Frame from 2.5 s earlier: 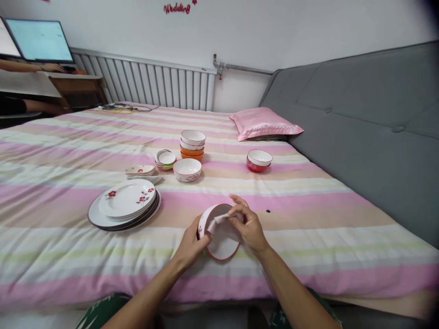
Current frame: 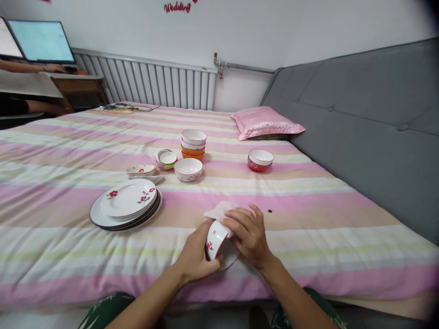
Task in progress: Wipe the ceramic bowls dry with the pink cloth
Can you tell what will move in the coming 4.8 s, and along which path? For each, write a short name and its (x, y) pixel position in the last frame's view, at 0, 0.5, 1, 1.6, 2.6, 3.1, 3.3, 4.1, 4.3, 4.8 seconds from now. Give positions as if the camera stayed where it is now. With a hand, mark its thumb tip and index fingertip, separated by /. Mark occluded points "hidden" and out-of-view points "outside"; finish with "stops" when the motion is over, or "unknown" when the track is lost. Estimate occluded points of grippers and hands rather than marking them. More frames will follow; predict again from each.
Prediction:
white floral bowl with red rim: (221, 243) (225, 246) (226, 244) (224, 241) (219, 236) (220, 231) (219, 230) (218, 233) (219, 231) (220, 230)
pink cloth: (222, 213) (230, 224) (232, 220) (233, 216) (228, 222) (228, 211) (229, 210) (229, 219) (231, 215) (232, 212)
left hand: (217, 257)/(220, 224) (218, 264)/(225, 229) (218, 260)/(224, 221) (215, 255)/(220, 216) (216, 252)/(217, 221) (212, 250)/(217, 217) (216, 250)/(216, 215) (214, 250)/(215, 218) (213, 250)/(215, 217) (216, 251)/(214, 214)
right hand: (230, 229)/(219, 223) (233, 228)/(222, 220) (234, 226)/(224, 217) (238, 229)/(224, 214) (232, 224)/(223, 214) (230, 223)/(225, 210) (230, 221)/(225, 209) (232, 219)/(224, 209) (230, 219)/(225, 207) (231, 219)/(227, 206)

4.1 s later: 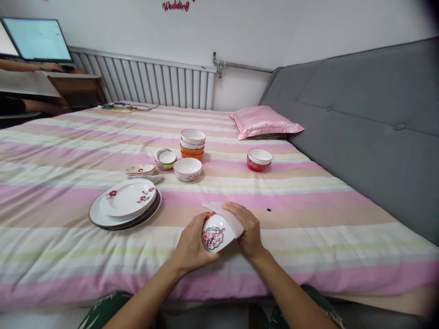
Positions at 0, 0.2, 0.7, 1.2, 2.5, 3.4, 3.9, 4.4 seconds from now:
white floral bowl with red rim: (217, 232) (218, 229) (220, 229) (217, 233) (219, 223) (210, 216) stops
pink cloth: (228, 218) (230, 214) (232, 211) (222, 218) (232, 205) (253, 201) (220, 217) (218, 218)
left hand: (214, 249)/(214, 217) (213, 248)/(214, 216) (216, 249)/(214, 213) (218, 247)/(215, 213) (213, 243)/(211, 211) (206, 225)/(199, 211) (211, 228)/(201, 211) (213, 229)/(203, 210)
right hand: (231, 217)/(223, 208) (229, 218)/(224, 206) (230, 218)/(226, 205) (232, 220)/(221, 211) (236, 219)/(228, 202) (251, 204)/(255, 196) (220, 219)/(208, 210) (216, 229)/(206, 213)

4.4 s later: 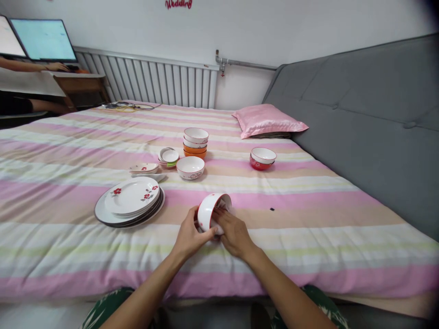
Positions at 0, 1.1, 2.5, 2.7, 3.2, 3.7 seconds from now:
white floral bowl with red rim: (213, 213) (209, 208) (195, 200) (195, 201) (218, 170) (223, 162)
pink cloth: (222, 217) (249, 206) (245, 205) (244, 204) (251, 174) (239, 180)
left hand: (216, 227)/(206, 208) (203, 209)/(201, 210) (187, 207)/(190, 199) (188, 207)/(190, 198) (209, 174)/(211, 173) (218, 164)/(218, 165)
right hand: (219, 228)/(209, 211) (256, 204)/(255, 202) (251, 206)/(249, 201) (251, 206)/(248, 201) (259, 171)/(254, 164) (238, 156)/(236, 165)

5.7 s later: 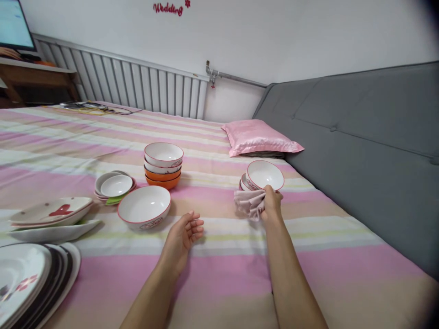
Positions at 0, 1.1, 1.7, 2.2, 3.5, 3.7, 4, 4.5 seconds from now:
white floral bowl with red rim: (265, 177) (259, 182) (260, 181) (260, 182) (258, 181) (258, 182) (255, 184) (255, 184)
pink cloth: (249, 203) (249, 211) (248, 211) (251, 211) (250, 210) (250, 212) (251, 208) (228, 217)
left hand: (193, 212)/(199, 216) (198, 217)/(202, 219) (200, 217)/(202, 219) (199, 217)/(202, 219) (198, 218)/(200, 219) (196, 218)/(197, 219) (173, 213)/(175, 216) (157, 220)/(154, 217)
right hand: (264, 188)/(267, 188) (248, 192)/(270, 188) (251, 192)/(257, 189) (253, 194)/(259, 191) (256, 188)/(257, 188) (256, 188)/(260, 183) (255, 181)/(263, 177) (231, 185)/(232, 189)

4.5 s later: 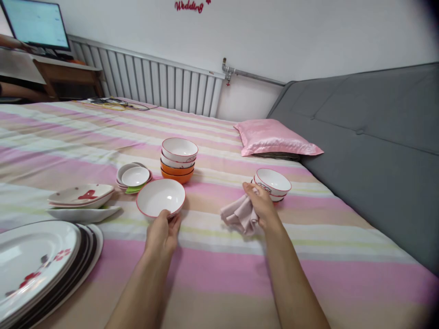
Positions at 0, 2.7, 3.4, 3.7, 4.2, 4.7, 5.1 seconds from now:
white floral bowl with red rim: (161, 200) hidden (199, 206) (198, 203) (200, 205) (203, 208) (206, 214)
pink cloth: (240, 214) (198, 219) (199, 219) (198, 222) (196, 225) (207, 226) (244, 184)
right hand: (245, 183)/(245, 187) (195, 243)/(189, 235) (210, 234)/(196, 229) (205, 234)/(194, 234) (199, 240)/(189, 234) (214, 238)/(206, 241) (243, 180)/(238, 181)

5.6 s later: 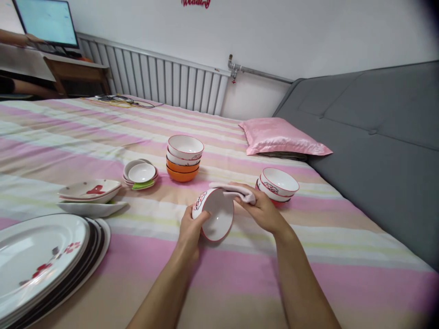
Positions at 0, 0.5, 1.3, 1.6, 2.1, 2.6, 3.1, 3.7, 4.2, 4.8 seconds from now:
white floral bowl with red rim: (213, 214) (214, 215) (221, 220) (223, 223) (225, 218) (223, 213) (220, 211) (213, 223) (214, 220) (216, 218)
pink cloth: (236, 191) (237, 197) (232, 208) (231, 207) (236, 197) (238, 192) (236, 194) (216, 210) (224, 206) (229, 195)
left hand: (211, 213)/(206, 205) (214, 214)/(206, 204) (225, 230)/(220, 206) (224, 230)/(222, 208) (223, 226)/(218, 203) (217, 218)/(213, 198) (215, 213)/(209, 194) (219, 223)/(215, 209) (221, 223)/(208, 198) (213, 222)/(203, 198)
right hand: (235, 198)/(226, 185) (237, 205)/(226, 189) (229, 215)/(214, 199) (228, 206)/(215, 201) (238, 203)/(224, 190) (234, 198)/(225, 189) (231, 196)/(225, 191) (223, 212)/(205, 202) (227, 210)/(209, 197) (229, 204)/(216, 190)

